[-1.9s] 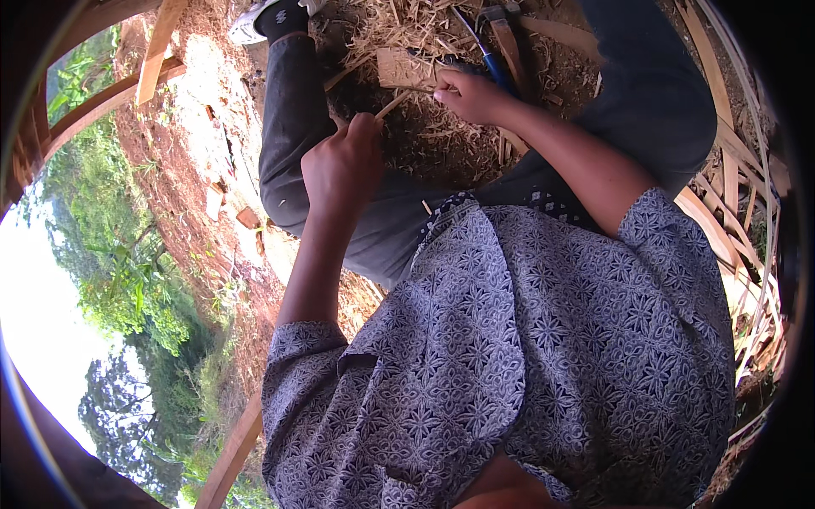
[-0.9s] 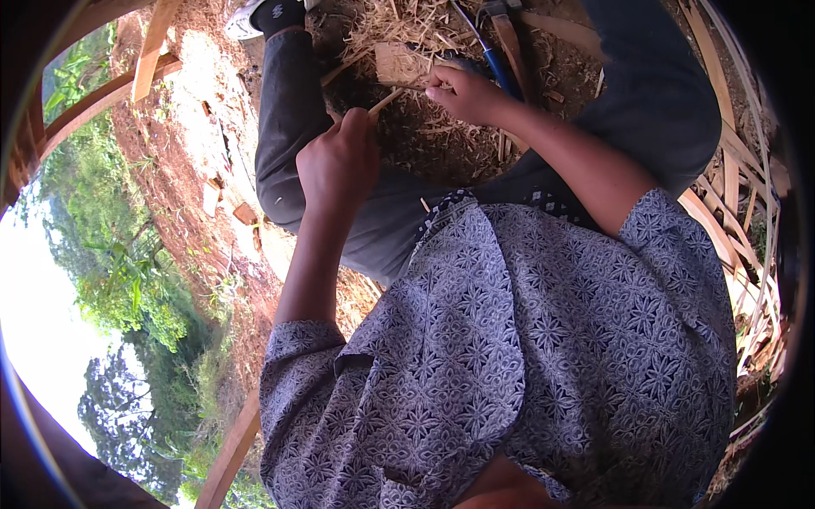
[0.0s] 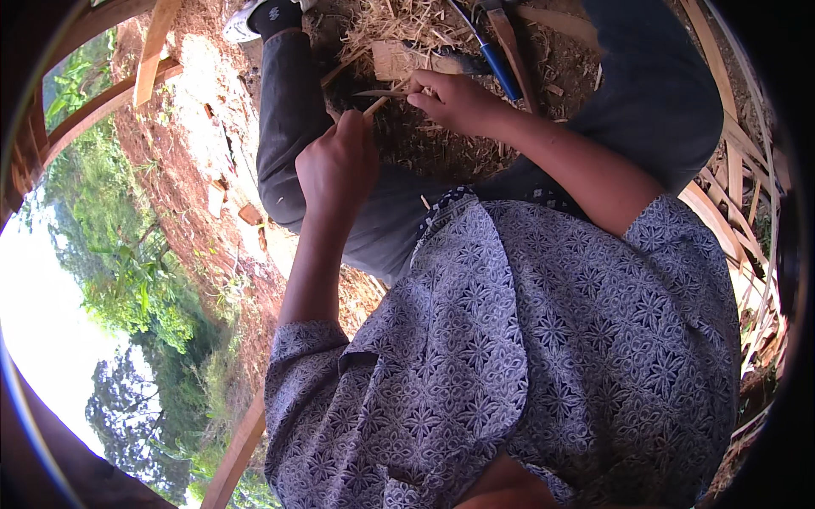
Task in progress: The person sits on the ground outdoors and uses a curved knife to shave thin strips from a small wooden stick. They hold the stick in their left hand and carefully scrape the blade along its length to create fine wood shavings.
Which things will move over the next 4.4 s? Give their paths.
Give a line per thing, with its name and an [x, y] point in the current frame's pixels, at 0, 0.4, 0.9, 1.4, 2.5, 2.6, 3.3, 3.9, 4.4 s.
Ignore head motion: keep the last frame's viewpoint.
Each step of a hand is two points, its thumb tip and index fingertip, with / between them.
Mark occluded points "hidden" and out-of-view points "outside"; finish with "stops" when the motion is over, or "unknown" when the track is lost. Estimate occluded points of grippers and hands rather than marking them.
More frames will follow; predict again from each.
thin wooden stick: [377, 104] [372, 100] [378, 101] [376, 103] [319, 108] [339, 91] [382, 93] [395, 85] [393, 80]
curved knife with wooden handle: [411, 94] [448, 79] [424, 87] [438, 71] [472, 35] [460, 41] [406, 100] [409, 95] [411, 89]
left hand: [368, 120]/[357, 137] [357, 113]/[348, 129] [363, 119]/[352, 134] [358, 122]/[351, 133] [301, 150]/[312, 151] [318, 131]/[324, 134] [375, 122]/[369, 138] [395, 108]/[386, 120] [391, 109]/[381, 124]
right hand: [414, 100]/[422, 99] [441, 82]/[448, 78] [421, 90]/[426, 86] [412, 73]/[428, 76] [450, 26]/[449, 32] [444, 34]/[443, 31] [405, 105]/[415, 99] [411, 101]/[422, 94] [409, 95]/[422, 91]

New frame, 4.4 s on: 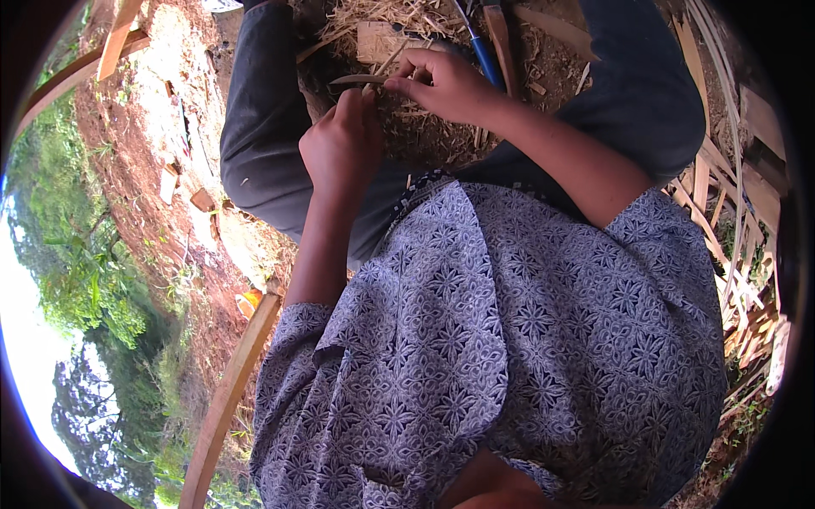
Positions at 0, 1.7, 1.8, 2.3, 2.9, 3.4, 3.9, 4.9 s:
thin wooden stick: [378, 70] [392, 58] [393, 59] [394, 56] [361, 78] [374, 87] [373, 83] [368, 80]
curved knife with wooden handle: [392, 81] [409, 58] [422, 58] [429, 60] [389, 78] [412, 75] stops
left hand: [372, 98]/[359, 113] [384, 73]/[380, 78] [385, 73]/[381, 78] [383, 72]/[382, 77] [338, 104]/[334, 111] [363, 118]/[354, 123] [358, 114]/[351, 119] [351, 104]/[346, 111]
right hand: [391, 87]/[403, 84] [409, 65]/[415, 67] [412, 61]/[419, 63] [415, 63]/[419, 64] [386, 81]/[395, 81] [403, 86]/[413, 86] [407, 78]/[417, 79] [408, 78]/[416, 78]

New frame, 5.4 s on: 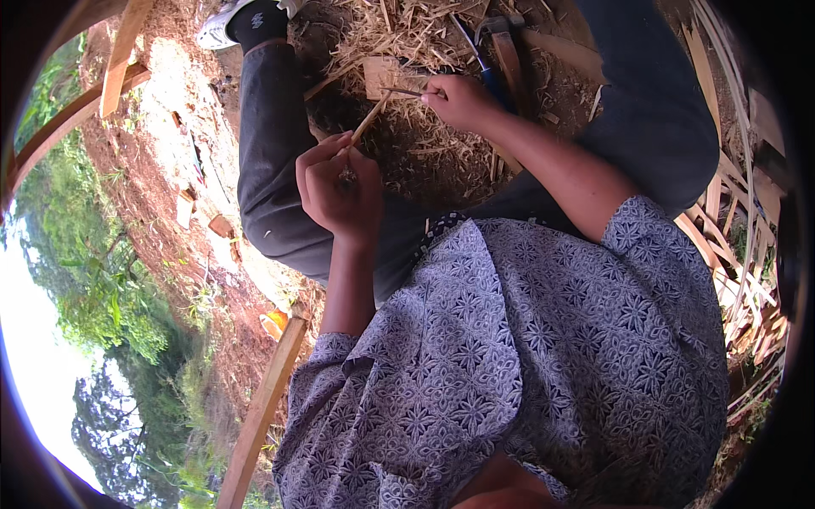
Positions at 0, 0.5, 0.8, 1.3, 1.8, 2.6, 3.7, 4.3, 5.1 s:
thin wooden stick: [367, 120] [369, 120] [368, 121] [354, 107] [355, 107] [339, 112] [344, 159] [366, 165] [388, 201]
curved knife with wooden handle: [429, 95] [431, 94] [409, 101] [416, 83] [390, 94] [413, 78] [560, 176] [567, 145] [556, 103]
left hand: [349, 145]/[345, 156] [352, 145]/[346, 157] [347, 148]/[342, 156] [334, 129]/[332, 135] [337, 123]/[334, 131] [303, 131]/[297, 136] [440, 182]/[423, 151] [409, 215]/[454, 211] [376, 241]/[406, 287]
right hand: [417, 104]/[428, 105] [412, 104]/[423, 104] [405, 105]/[416, 104] [403, 92]/[414, 90] [393, 96]/[404, 95] [403, 79]/[415, 80] [497, 176]/[496, 155] [541, 112]/[502, 103] [539, 86]/[495, 66]

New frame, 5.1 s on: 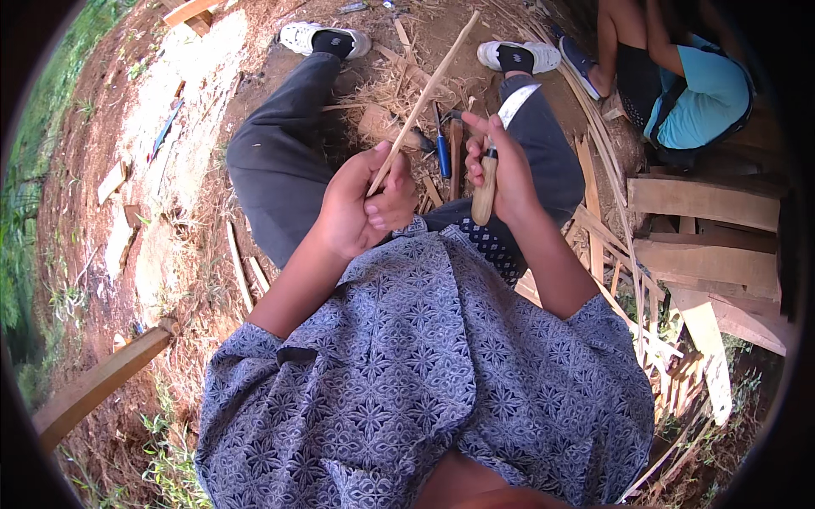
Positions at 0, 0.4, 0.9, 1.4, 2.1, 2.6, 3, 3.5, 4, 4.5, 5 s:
thin wooden stick: [422, 102] [419, 80] [433, 75] [436, 72] [397, 126] [379, 137] [391, 130] [402, 121] [404, 123] [385, 126] [390, 120]
curved knife with wooden handle: [492, 144] [481, 182] [442, 151] [461, 130] [532, 124] [456, 149] [394, 149] [389, 153] [388, 149] [390, 153] [386, 143]
left hand: [381, 143]/[384, 185] [375, 127]/[381, 163] [395, 143]/[399, 178] [399, 134]/[400, 176] [371, 156]/[375, 175] [356, 138]/[351, 144] [373, 93]/[373, 88] [398, 88]/[387, 65] [404, 90]/[394, 65] [378, 97]/[359, 100] [375, 110]/[370, 108]
right hand: [488, 121]/[462, 123] [488, 184]/[469, 167] [452, 164]/[443, 145] [454, 150]/[453, 129] [530, 118]/[532, 114] [456, 150]/[455, 145] [396, 153]/[395, 148] [391, 155]/[391, 157] [388, 151]/[389, 150] [390, 156]/[391, 158] [389, 146]/[390, 144]

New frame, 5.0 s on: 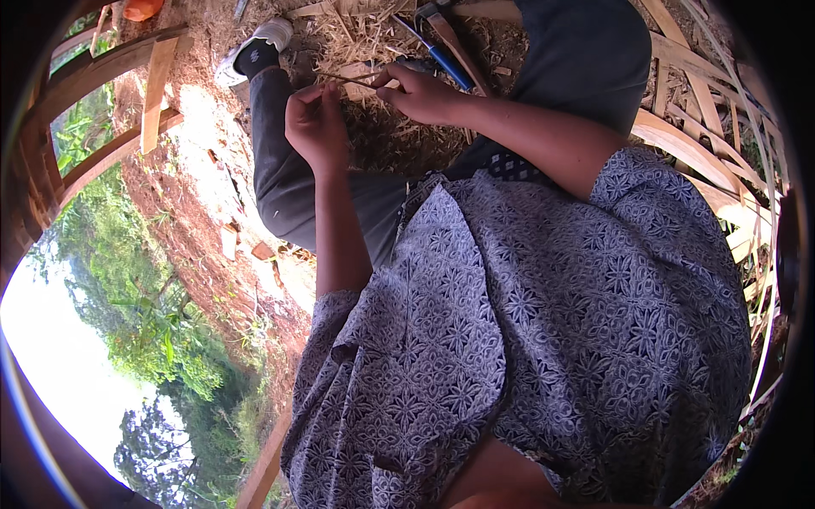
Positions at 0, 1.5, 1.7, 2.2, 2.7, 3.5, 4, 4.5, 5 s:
thin wooden stick: [353, 79] [354, 76] [357, 77] [355, 78] [355, 79] [355, 92] [370, 109] stops
curved knife with wooden handle: [378, 88] [397, 81] [387, 82] [378, 83] [376, 84] [387, 95] [384, 119] [382, 116] [378, 113]
left hand: [330, 86]/[324, 89] [334, 84]/[325, 87] [343, 78]/[333, 86] [337, 84]/[328, 89] [344, 81]/[332, 92] [339, 106]/[333, 111] [367, 136]/[360, 143] [373, 132]/[362, 143] [362, 130]/[355, 141]
right hand: [382, 90]/[384, 82] [388, 85]/[394, 83] [389, 82]/[395, 81] [379, 85]/[385, 84] [379, 83]/[387, 83] [386, 97]/[378, 90] [385, 125]/[393, 120] [383, 117]/[390, 110] [379, 118]/[389, 110]

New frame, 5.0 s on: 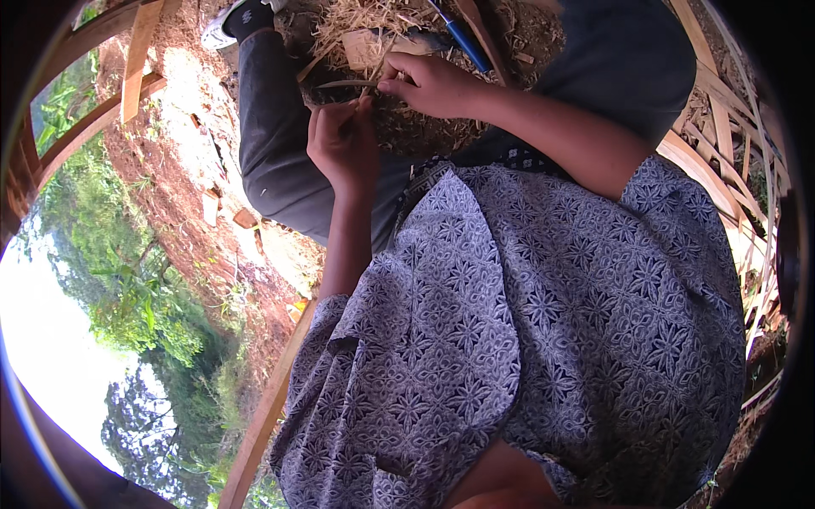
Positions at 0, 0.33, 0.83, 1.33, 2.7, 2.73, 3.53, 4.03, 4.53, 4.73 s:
thin wooden stick: [373, 76] [373, 75] [377, 69] [374, 69] [368, 64] [371, 61] stops
curved knife with wooden handle: [381, 84] [392, 72] [401, 68] [404, 64] [397, 64] [415, 59] [414, 60] [428, 61] [414, 65] [424, 64]
left hand: [363, 102]/[355, 114] [362, 99]/[356, 110] [368, 91]/[357, 103] [365, 91]/[355, 103] [360, 74]/[349, 85] [361, 74]/[350, 85] [366, 79]/[353, 90] [364, 71]/[352, 81] stops
right hand: [382, 90]/[392, 82] [384, 78]/[394, 72] [395, 76]/[404, 71] [394, 67]/[405, 61] [406, 65]/[415, 61] [412, 63]/[421, 60] [405, 65]/[413, 62] [422, 62]/[429, 61] [410, 66]/[412, 65] [418, 65]/[423, 66]

